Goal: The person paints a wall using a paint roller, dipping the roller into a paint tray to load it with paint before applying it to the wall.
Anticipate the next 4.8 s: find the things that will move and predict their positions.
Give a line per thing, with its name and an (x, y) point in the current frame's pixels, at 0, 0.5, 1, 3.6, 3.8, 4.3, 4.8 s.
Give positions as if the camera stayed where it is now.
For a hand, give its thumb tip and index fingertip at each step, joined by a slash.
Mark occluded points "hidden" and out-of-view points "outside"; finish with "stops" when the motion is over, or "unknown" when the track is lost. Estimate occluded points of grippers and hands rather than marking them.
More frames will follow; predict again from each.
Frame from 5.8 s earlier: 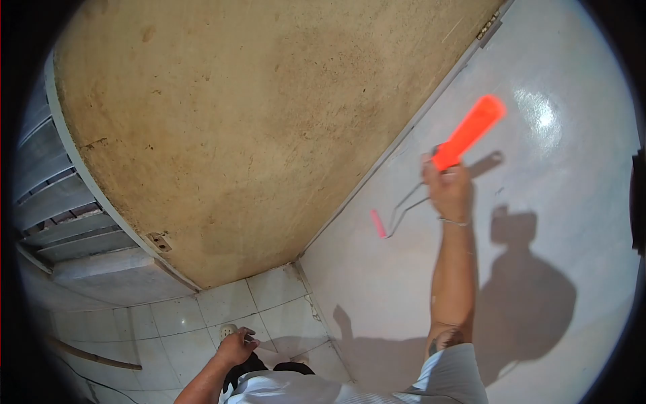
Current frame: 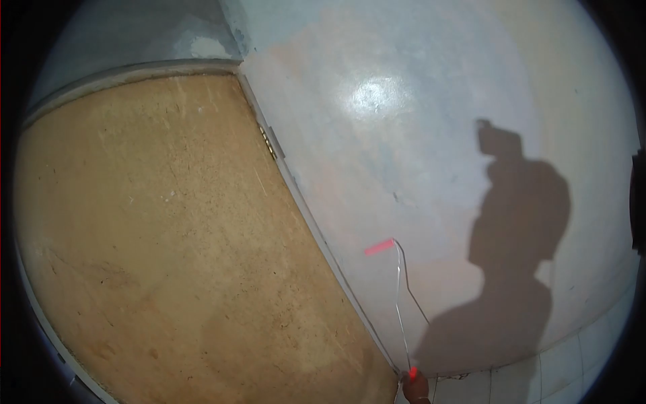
pink paint roller with long orange handle: hidden hidden outside (491, 389) (489, 394) outside (478, 403)
white rectangular paint tray: hidden hidden outside outside outside (467, 401) (466, 403)

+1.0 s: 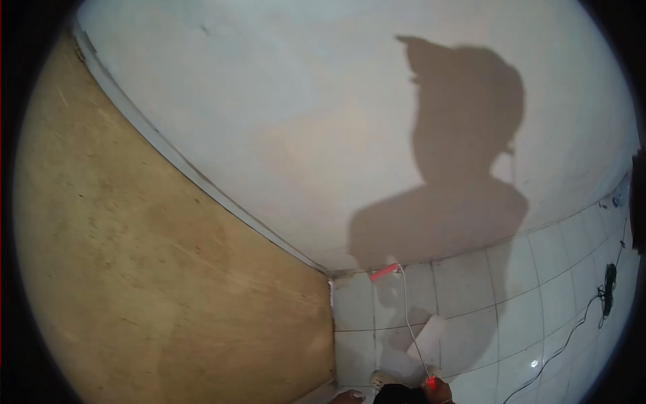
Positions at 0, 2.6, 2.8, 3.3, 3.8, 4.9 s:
pink paint roller with long orange handle: (408, 321) (435, 296) (434, 303) (434, 321) (422, 314) (423, 322)
white rectangular paint tray: (428, 340) (428, 340) (428, 340) (406, 320) stops
left hand: (365, 396)/(362, 392) (401, 305)/(401, 303) (386, 312)/(386, 310) (394, 325)/(388, 321) (396, 325)/(394, 321) (392, 322)/(393, 318)
right hand: (425, 385)/(427, 382) (433, 348)/(437, 344) (440, 350)/(444, 348) (459, 342)/(466, 337) (447, 320)/(449, 319) (447, 336)/(453, 332)

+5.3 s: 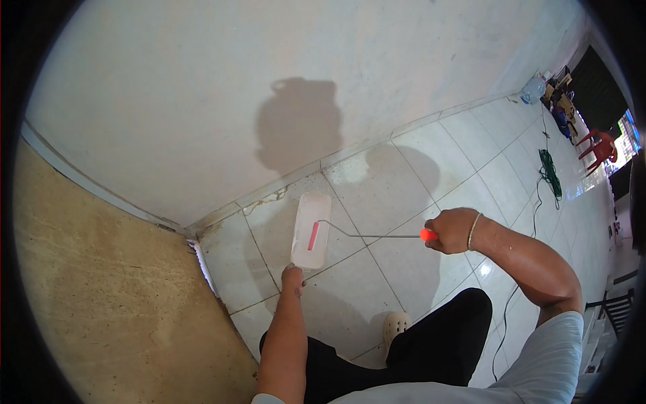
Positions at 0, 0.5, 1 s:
right hand: (432, 244)/(439, 237) (416, 234)/(417, 230) (434, 235)/(440, 231)

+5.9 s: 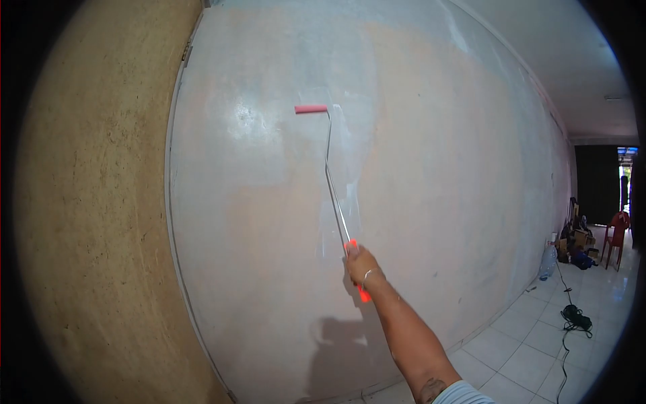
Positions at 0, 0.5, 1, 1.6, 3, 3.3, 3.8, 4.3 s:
pink paint roller with long orange handle: hidden hidden (304, 250) (290, 234) (280, 316) (255, 251) (250, 292) (256, 329)

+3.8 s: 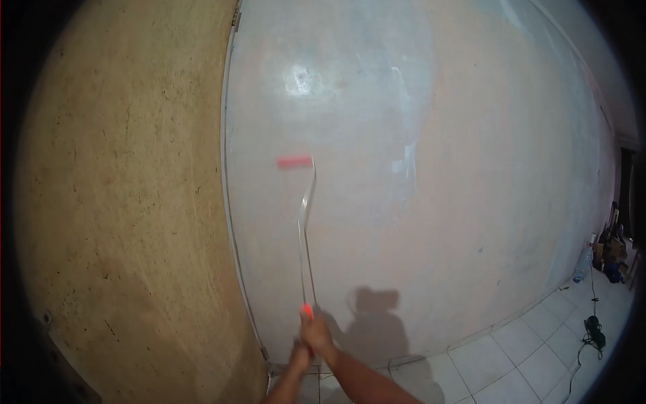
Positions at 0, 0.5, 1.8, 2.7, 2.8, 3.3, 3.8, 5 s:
pink paint roller with long orange handle: (301, 247) (302, 285) (310, 214) (327, 291) (330, 289) (337, 286) (322, 262) (358, 251)
left hand: (306, 339)/(309, 341) (308, 358)/(317, 356) (335, 304)/(343, 309) (317, 366)/(325, 363) (316, 364)/(322, 364) (337, 351)/(340, 347) (322, 346)/(332, 347) (379, 338)/(384, 346)
right hand: (302, 312)/(306, 320) (304, 347)/(309, 351) (326, 275)/(332, 288) (320, 351)/(318, 358) (322, 351)/(321, 360) (338, 340)/(341, 346) (327, 325)/(331, 332) (374, 313)/(379, 325)

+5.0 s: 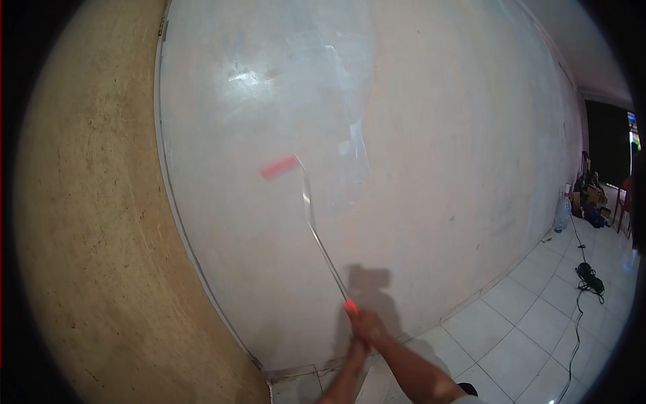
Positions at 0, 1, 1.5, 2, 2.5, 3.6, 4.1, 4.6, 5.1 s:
pink paint roller with long orange handle: (319, 244) (334, 185) (341, 173) (364, 203) (383, 247) (377, 219) (374, 204) (358, 172) (353, 170)
left hand: (362, 330)/(369, 337) (341, 281)/(350, 292) (357, 269)/(367, 276) (373, 298)/(381, 305) (392, 330)/(395, 333) unknown
right hand: (348, 307)/(357, 317) (340, 254)/(342, 272) (354, 242)/(355, 260) (372, 270)/(371, 284) (389, 310)/(388, 322) unknown

